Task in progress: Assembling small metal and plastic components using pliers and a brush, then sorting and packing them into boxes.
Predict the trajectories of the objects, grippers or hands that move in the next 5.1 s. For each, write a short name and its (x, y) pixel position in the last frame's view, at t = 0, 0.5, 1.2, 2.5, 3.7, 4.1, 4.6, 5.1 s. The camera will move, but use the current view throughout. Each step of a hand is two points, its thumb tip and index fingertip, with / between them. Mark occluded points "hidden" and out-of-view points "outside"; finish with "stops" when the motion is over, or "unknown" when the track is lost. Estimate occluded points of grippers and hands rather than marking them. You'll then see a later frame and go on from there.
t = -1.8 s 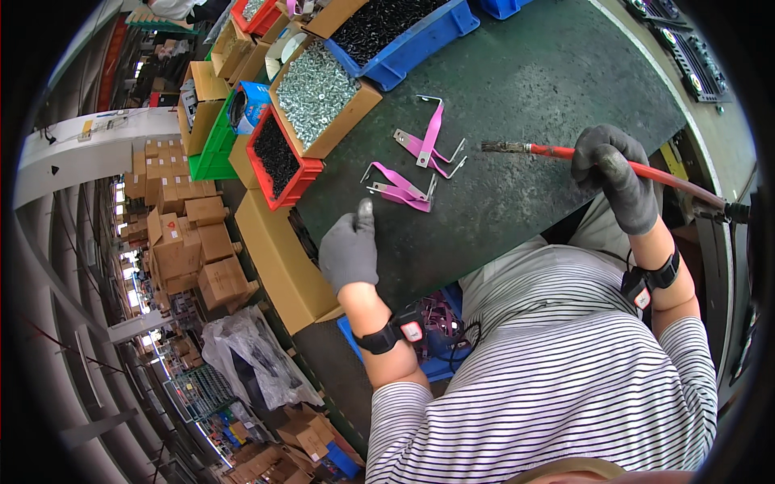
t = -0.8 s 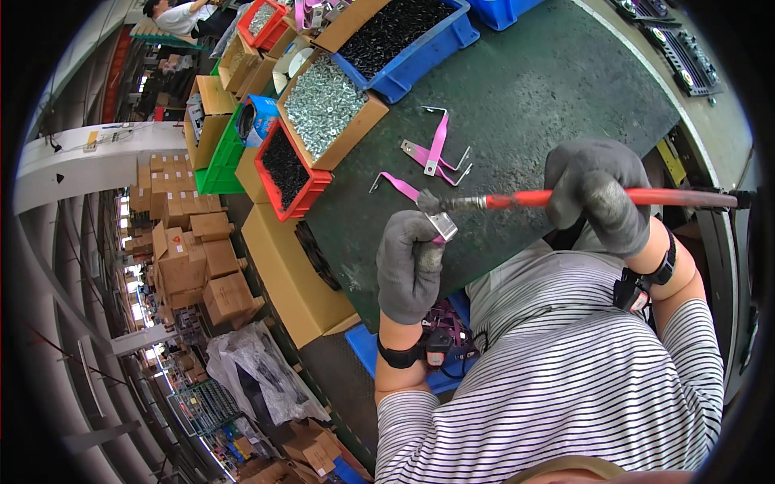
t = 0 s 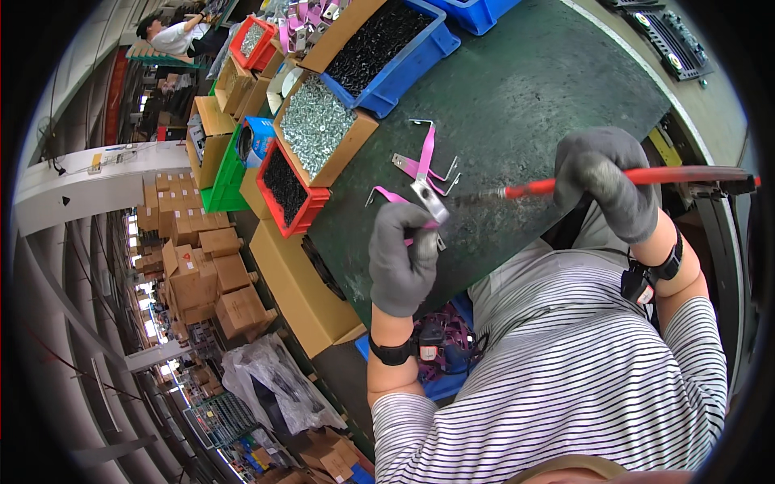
red-handled brush: (593, 180) (590, 140) (584, 125) (576, 128) (568, 228) (574, 219) (586, 123) (589, 133)
pink-sleeved metal bracket: (427, 212) (408, 238) (408, 238) (408, 238) hidden hidden hidden hidden
pink-sleeved metal bracket: (427, 150) (427, 150) (410, 141) (348, 139) (413, 252) (398, 253) hidden hidden
bunch of pink-sleeved metal brackets: (412, 179) (412, 179) (412, 179) (412, 179) (412, 179) (412, 179) (405, 204) (410, 185)
left hand: (445, 226)/(422, 214) (426, 169)/(418, 156) (415, 149)/(397, 136) (359, 145)/(361, 136) (416, 270)/(405, 248) (413, 266)/(397, 252) (402, 224)/(389, 167) (401, 193)/(393, 173)
right hand: (592, 171)/(570, 192) (587, 126)/(568, 126) (581, 117)/(559, 112) (568, 131)/(547, 123) (559, 263)/(563, 262) (565, 252)/(556, 247) (574, 131)/(563, 124) (576, 135)/(567, 129)

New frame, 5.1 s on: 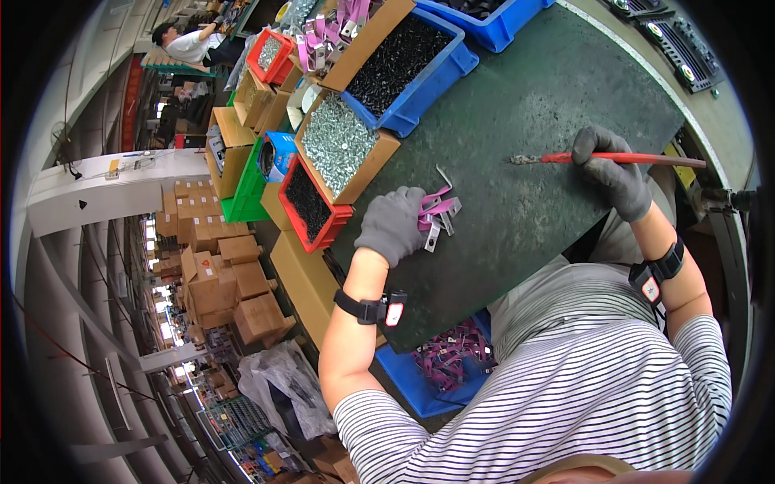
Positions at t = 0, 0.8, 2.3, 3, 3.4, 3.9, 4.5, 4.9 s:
red-handled brush: (605, 157) (620, 157) (247, 27) (254, 158) (249, 143) stops
bunch of pink-sleeved metal brackets: (435, 213) outside hidden hidden hidden hidden hidden hidden
pink-sleeved metal bracket: hidden hidden (346, 249) (334, 250) (362, 218) (584, 63) hidden hidden
left hand: (426, 219)/(418, 199) outside (357, 265)/(355, 244) (340, 261)/(346, 245) (358, 225)/(374, 207) (581, 79)/(567, 61) unknown
right hand: (593, 168)/(584, 161) (624, 160)/(616, 153) (209, 185)/(197, 183) (251, 196)/(247, 196) (562, 57)/(535, 33) unknown

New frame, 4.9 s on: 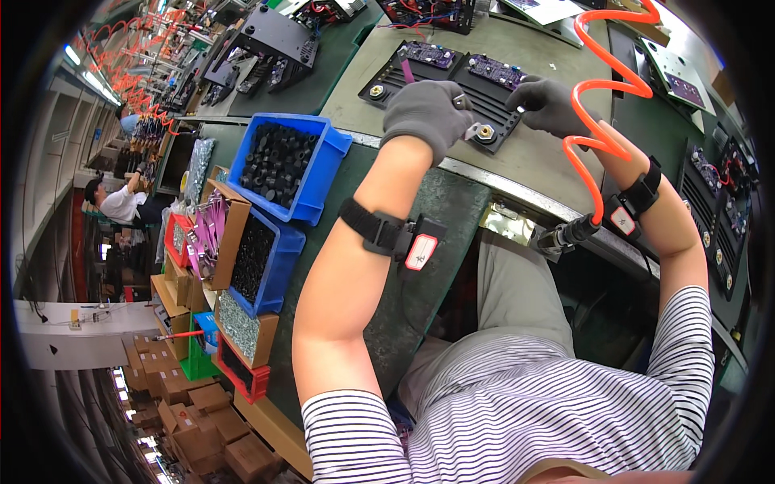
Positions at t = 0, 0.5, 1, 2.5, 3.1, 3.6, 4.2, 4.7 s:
pink-sleeved metal bracket: (467, 126) hidden hidden hidden hidden hidden hidden (480, 89)
left hand: (469, 116)/(461, 111) (468, 122)/(457, 110) (452, 121)/(445, 109) (464, 110)/(455, 101) (457, 108)/(450, 95) (460, 112)/(453, 97) (354, 270)/(345, 251) (369, 301)/(364, 286)
right hand: (529, 116)/(511, 107) (485, 132)/(475, 126) (472, 137)/(475, 127) (479, 132)/(491, 120) (487, 126)/(493, 117) (485, 123)/(484, 118) (486, 145)/(500, 135) (582, 169)/(596, 167)

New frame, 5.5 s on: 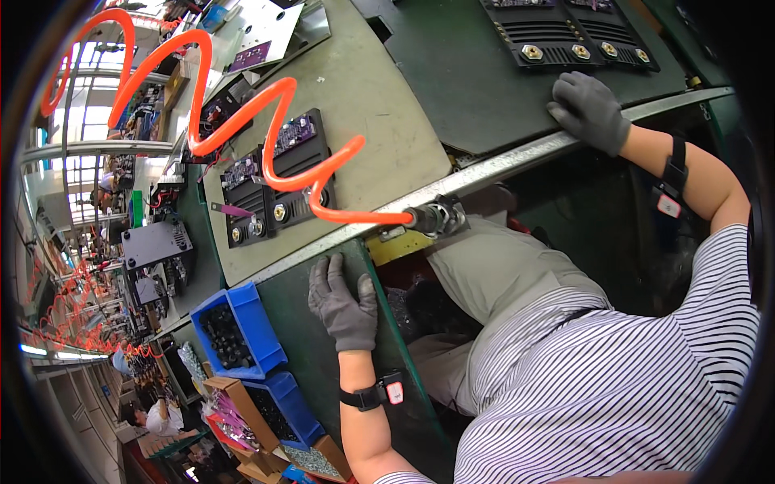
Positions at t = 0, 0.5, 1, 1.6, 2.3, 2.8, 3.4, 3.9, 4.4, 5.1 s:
left hand: (368, 278)/(335, 259) (357, 236)/(323, 228) (510, 43)/(457, 23) outside (687, 67)/(665, 48) unknown
right hand: (556, 107)/(563, 100) (540, 76)/(546, 69) (601, 35)/(601, 31) unknown

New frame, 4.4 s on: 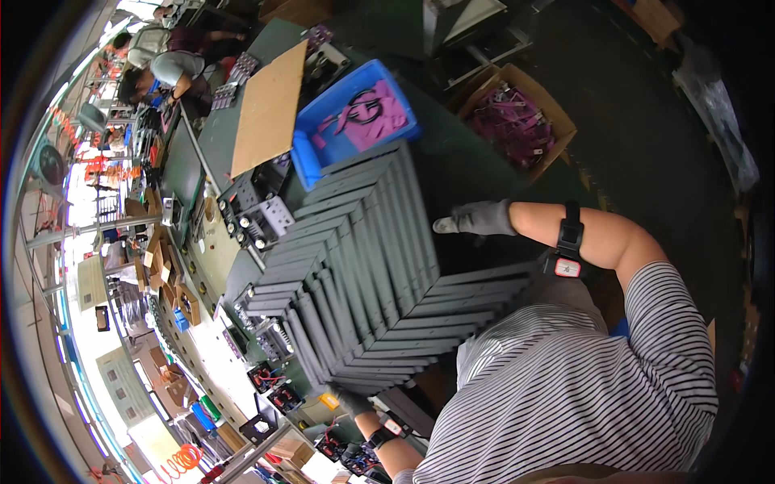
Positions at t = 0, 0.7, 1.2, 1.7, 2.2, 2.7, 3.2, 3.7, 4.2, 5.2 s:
stack of black bent metal panels: (369, 276) (484, 275) stops
cardboard box of pink brackets: (513, 123) (513, 123) (513, 123) (557, 151) (590, 166) (601, 187) (606, 185) (621, 171) (641, 160) (610, 136)
red stool with taped cushion: hidden hidden (546, 374) (546, 374) (546, 374) (546, 371) (547, 354) (565, 277) (637, 211) (660, 200)
left hand: (325, 385)/(335, 369) (516, 357)/(513, 353) (595, 316)/(593, 315) (660, 331)/(659, 329) (631, 345)/(628, 343) (569, 372)/(569, 363) (572, 352)/(571, 347) (636, 285)/(633, 286) (701, 231)/(698, 232) (691, 218)/(686, 219)
right hand: (441, 228)/(446, 226) (570, 122)/(577, 115) (564, 131)/(568, 131) (585, 131)/(586, 136) (617, 128)/(616, 137) (640, 157)/(642, 169) (638, 164)/(642, 172) (653, 146)/(657, 152) (668, 153)/(670, 158) (634, 101)/(630, 102)

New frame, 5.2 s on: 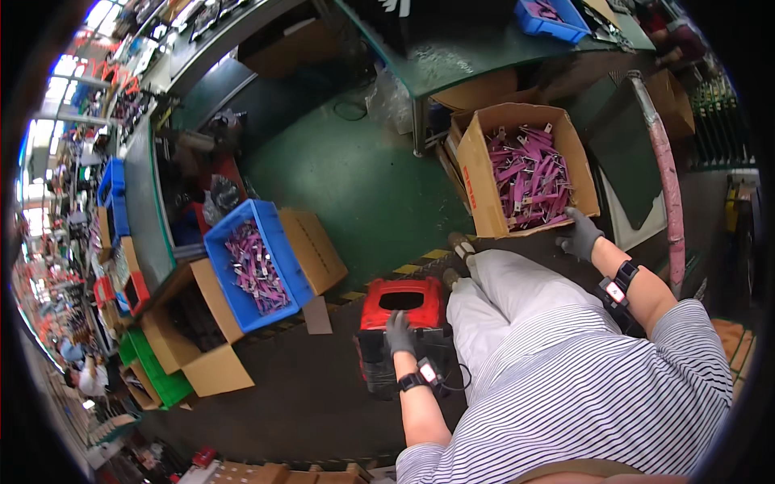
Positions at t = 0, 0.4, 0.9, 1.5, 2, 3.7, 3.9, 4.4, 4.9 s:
cardboard box of pink brackets: (527, 172) (543, 159) (510, 147) (316, 168) (267, 129) (284, 126) (278, 120) (258, 112) (262, 118)
red stool with taped cushion: (402, 333) (381, 331) stops
left hand: (398, 318)/(396, 314) (531, 179)/(495, 174) (465, 202)/(462, 203) (306, 235)/(311, 233) (251, 161)/(257, 166) (272, 131)/(278, 137) (263, 131)/(267, 136) (242, 127)/(238, 129) (244, 120)/(238, 124)
right hand: (569, 206)/(562, 215) (599, 195)/(598, 182) (587, 156)/(576, 148) (376, 114)/(374, 117) (293, 82)/(293, 83) (286, 101)/(285, 105) (278, 97)/(274, 100) unknown

